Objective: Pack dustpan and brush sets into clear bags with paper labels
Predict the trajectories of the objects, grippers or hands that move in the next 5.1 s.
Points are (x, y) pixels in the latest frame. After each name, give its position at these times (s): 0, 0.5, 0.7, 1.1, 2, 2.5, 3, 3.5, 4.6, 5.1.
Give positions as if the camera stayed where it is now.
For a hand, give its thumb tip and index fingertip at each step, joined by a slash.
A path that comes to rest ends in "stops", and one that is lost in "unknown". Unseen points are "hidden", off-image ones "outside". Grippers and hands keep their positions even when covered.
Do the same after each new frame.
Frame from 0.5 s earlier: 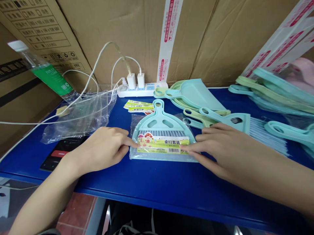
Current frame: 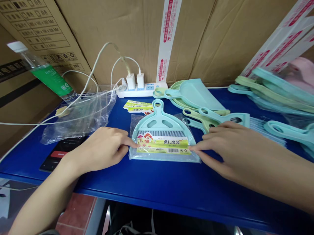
left hand: (123, 143)/(137, 148) (124, 144)/(134, 150) (128, 145)/(132, 152) (137, 142)/(133, 149) (140, 148)/(153, 145) (141, 146)/(142, 147) (144, 150)/(157, 145) (142, 150)/(157, 146) (143, 151)/(159, 147) (140, 152)/(156, 148)

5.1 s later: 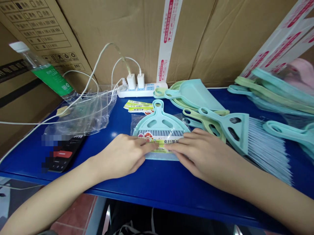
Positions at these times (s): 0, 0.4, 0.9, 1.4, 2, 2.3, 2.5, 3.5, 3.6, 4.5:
left hand: (141, 152)/(156, 147) (136, 148)/(150, 149) (132, 144)/(146, 147) (127, 142)/(135, 149) (130, 143)/(134, 149) (132, 143)/(136, 147) (133, 144)/(138, 147) (144, 152)/(159, 145) (144, 151)/(158, 145) (137, 146)/(146, 146)
right hand: (176, 147)/(167, 151) (183, 144)/(175, 150) (189, 145)/(188, 151) (198, 148)/(194, 154) (194, 144)/(193, 152) (189, 142)/(183, 147) (184, 146)/(174, 150) (183, 146)/(164, 148) (184, 146)/(165, 148) (195, 143)/(179, 150)

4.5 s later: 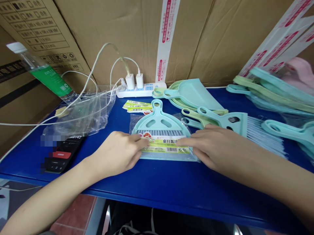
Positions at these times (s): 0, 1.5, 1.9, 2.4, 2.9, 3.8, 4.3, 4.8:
left hand: (136, 147)/(145, 146) (131, 143)/(136, 146) (137, 147)/(143, 147) (141, 152)/(157, 146) (142, 150)/(156, 145) (136, 146)/(146, 146) (131, 143)/(135, 147) (132, 143)/(137, 147)
right hand: (193, 143)/(178, 150) (193, 142)/(186, 150) (186, 143)/(175, 152) (181, 147)/(164, 151) (184, 147)/(167, 151) (192, 144)/(181, 150) (199, 143)/(188, 148) (196, 142)/(188, 151)

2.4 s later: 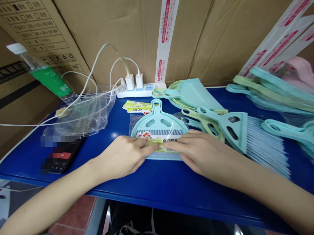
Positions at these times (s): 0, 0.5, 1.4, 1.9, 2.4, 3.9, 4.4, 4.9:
left hand: (141, 152)/(157, 147) (141, 150)/(156, 145) (136, 146)/(146, 146) (131, 143)/(135, 148) (132, 143)/(136, 147) (142, 151)/(157, 146) (141, 151)/(155, 146) (141, 151)/(158, 144)
right hand: (180, 147)/(164, 151) (184, 147)/(167, 151) (192, 144)/(181, 150) (199, 143)/(187, 148) (196, 142)/(188, 151) (184, 147)/(164, 150) (188, 147)/(167, 148) (186, 149)/(162, 146)

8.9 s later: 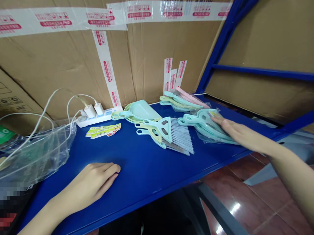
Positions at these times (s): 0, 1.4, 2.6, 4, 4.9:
bagged light blue dustpan and brush set: (210, 124) (200, 124) stops
light blue hand brush: (168, 129) (169, 127) (151, 115) (122, 170) (123, 171)
light blue dustpan: (143, 111) (143, 111) (127, 129) (119, 177) (121, 177)
left hand: (117, 173)/(118, 180) (117, 168)/(120, 171) (109, 145)/(113, 148) (95, 168)/(95, 179) (99, 173)/(111, 158)
right hand: (213, 120)/(205, 120) (160, 128)/(167, 133) (156, 127)/(148, 132) (117, 183)/(111, 164) (121, 184)/(110, 158)

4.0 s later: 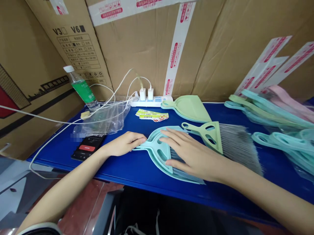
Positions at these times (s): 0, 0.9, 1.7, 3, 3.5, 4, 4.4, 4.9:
yellow-green paper label: (153, 115) (153, 115) (153, 115) (161, 113) (164, 117) (183, 135) (185, 155) (182, 157)
left hand: (147, 140)/(143, 149) (151, 146)/(158, 139) (148, 145)/(157, 138) (162, 120)/(162, 119) (161, 118)/(162, 120) (176, 139)/(173, 141) (175, 160)/(174, 165) (175, 169)/(171, 169)
right hand: (163, 162)/(157, 143) (165, 165)/(157, 138) (165, 166)/(159, 138) (183, 146)/(178, 139) (185, 143)/(179, 141) (197, 126)/(190, 129) (182, 143)/(175, 132) (180, 148)/(177, 137)

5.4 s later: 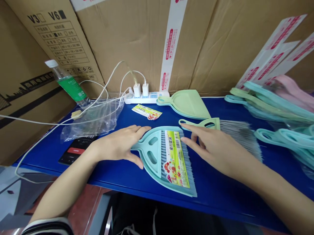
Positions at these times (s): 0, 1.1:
light blue hand brush: (158, 153) (168, 136)
light blue dustpan: (162, 161) (172, 144)
yellow-green paper label: (175, 159) (183, 141)
left hand: (144, 168)/(155, 132) (107, 114)/(102, 113)
right hand: (182, 135)/(178, 125) (180, 126)/(194, 109)

